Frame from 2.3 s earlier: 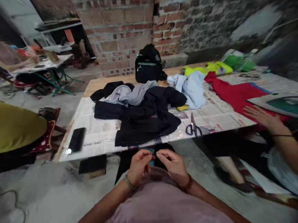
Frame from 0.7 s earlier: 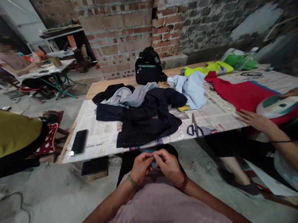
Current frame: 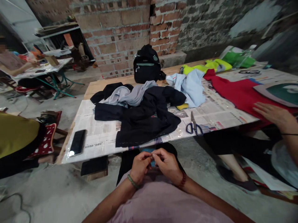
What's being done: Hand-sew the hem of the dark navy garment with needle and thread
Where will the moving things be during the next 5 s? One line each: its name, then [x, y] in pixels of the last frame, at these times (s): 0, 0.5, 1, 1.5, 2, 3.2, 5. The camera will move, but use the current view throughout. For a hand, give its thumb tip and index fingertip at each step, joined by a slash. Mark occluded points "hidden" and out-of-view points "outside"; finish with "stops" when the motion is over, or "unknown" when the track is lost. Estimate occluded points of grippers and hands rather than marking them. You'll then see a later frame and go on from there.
needle with white thread: [152, 154] [152, 154] [152, 154] [152, 154] [152, 154] [153, 157] [151, 138]
left hand: [154, 156]/[153, 158] [154, 156]/[153, 158] [154, 156]/[154, 158] [154, 157]/[154, 157] [153, 157]/[154, 157] [149, 153]/[152, 155] [132, 151]/[134, 152]
right hand: [154, 155]/[152, 156] [155, 154]/[153, 156] [154, 154]/[154, 156] [155, 154]/[153, 157] [154, 153]/[153, 155] [155, 160]/[157, 162] unknown

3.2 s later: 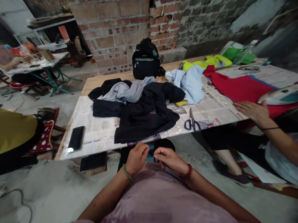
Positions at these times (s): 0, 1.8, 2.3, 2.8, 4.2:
needle with white thread: [151, 152] [150, 134] [152, 131] [154, 128] [159, 151]
left hand: [147, 149]/[150, 150] [131, 147]/[132, 148] [128, 149]/[129, 150] [119, 158]/[120, 161] unknown

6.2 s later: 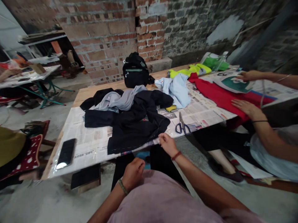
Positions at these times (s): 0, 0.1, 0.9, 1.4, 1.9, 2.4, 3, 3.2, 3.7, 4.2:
needle with white thread: [152, 147] [152, 148] [159, 158] [173, 134] [172, 125] [168, 124] [173, 124] [171, 125] [173, 122] [172, 124]
left hand: [143, 164]/[145, 169] [142, 165]/[143, 169] [157, 158]/[159, 159] [163, 130]/[163, 132] [165, 125]/[163, 126] [161, 120]/[162, 122] [169, 120]/[168, 123] [170, 122]/[171, 125] [172, 115]/[170, 114] [172, 119]/[171, 122]
right hand: [160, 140]/[158, 138] [163, 137]/[162, 136] [161, 159]/[159, 162] [185, 142]/[183, 143] [180, 126]/[180, 127] [175, 126]/[176, 128] [178, 127]/[178, 127] stops

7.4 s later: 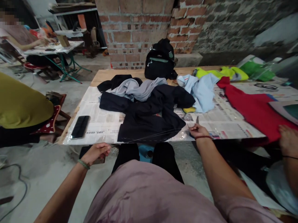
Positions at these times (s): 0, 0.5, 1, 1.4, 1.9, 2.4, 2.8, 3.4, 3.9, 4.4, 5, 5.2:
blue-handled scissors: [197, 121] [197, 121] [197, 121] [197, 121] [197, 121] [197, 121] [197, 121] [202, 133] [199, 137] [196, 130] [200, 123] [202, 125]
needle with white thread: [149, 136] [150, 134] [153, 119] [168, 122] [163, 119] [163, 119] [164, 117] [166, 116] [165, 116] [165, 116] [160, 115] [160, 113]
left hand: [112, 147]/[112, 149] [104, 148]/[104, 147] unknown
right hand: [194, 124]/[197, 125] [193, 118]/[195, 120] [191, 118]/[191, 120] [185, 127]/[183, 128] [189, 129]/[187, 128] [186, 130]/[184, 130] [202, 132]/[201, 131] [200, 138]/[201, 136] [202, 135]/[193, 137] [196, 126]/[191, 130] [197, 117]/[197, 117] [184, 112]/[183, 109]

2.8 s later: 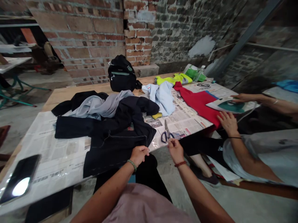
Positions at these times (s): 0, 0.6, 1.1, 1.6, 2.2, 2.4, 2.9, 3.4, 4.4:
blue-handled scissors: [167, 132] [168, 143] [163, 151] [161, 143] [166, 131] [168, 133] stops
needle with white thread: [130, 137] [131, 136] [130, 136] [129, 137] [125, 137] [124, 135] [126, 135] [122, 142] [120, 154]
left hand: [149, 149]/[150, 152] [151, 149]/[152, 153] [151, 146]/[152, 152] [149, 149]/[150, 154] [140, 159]/[141, 163] [139, 159]/[140, 164] [141, 158]/[142, 162] [130, 171]/[132, 174] [124, 186]/[127, 187]
right hand: [167, 141]/[167, 140] [168, 147]/[169, 144] [166, 148]/[160, 151] [160, 139]/[158, 142] [162, 127]/[162, 126] [151, 123]/[150, 120] [163, 120]/[160, 117] [145, 167]/[144, 167] [155, 174]/[157, 176]

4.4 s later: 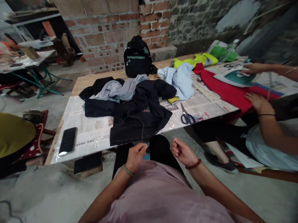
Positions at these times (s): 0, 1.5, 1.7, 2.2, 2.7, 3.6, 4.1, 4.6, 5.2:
left hand: [147, 146]/[148, 149] [149, 146]/[150, 149] [154, 152]/[156, 155] [150, 145]/[152, 147] [142, 141]/[143, 142] [159, 154]/[160, 152] [154, 152]/[154, 155] [152, 147]/[152, 151] [153, 149]/[153, 153]
right hand: [173, 140]/[175, 143] [180, 142]/[181, 144] [173, 143]/[173, 145] [158, 146]/[158, 148] [161, 146]/[161, 148] [158, 149]/[160, 152] [161, 144]/[162, 146] [158, 152]/[158, 152] [156, 149]/[156, 151]

